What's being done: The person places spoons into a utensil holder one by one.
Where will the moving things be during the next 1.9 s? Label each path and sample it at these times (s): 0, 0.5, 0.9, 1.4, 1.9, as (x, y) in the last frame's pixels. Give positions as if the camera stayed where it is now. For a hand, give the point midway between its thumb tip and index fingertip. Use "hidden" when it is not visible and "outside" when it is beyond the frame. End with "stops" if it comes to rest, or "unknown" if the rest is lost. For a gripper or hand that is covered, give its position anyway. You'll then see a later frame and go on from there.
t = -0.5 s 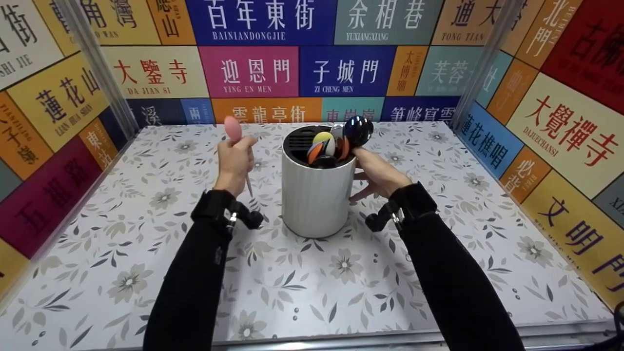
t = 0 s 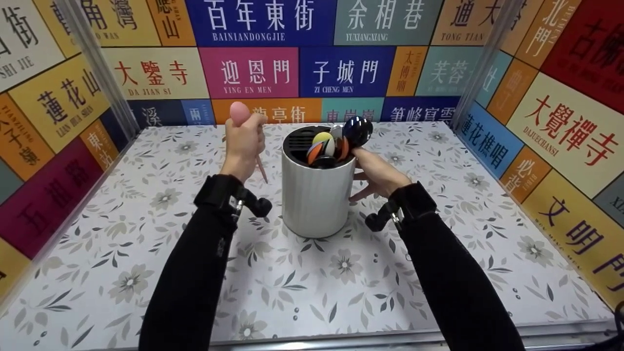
pink spoon: (250, 140) (260, 106) (275, 105) (294, 125) (300, 130)
left hand: (269, 119) (282, 84) (297, 80) (309, 110) (316, 114)

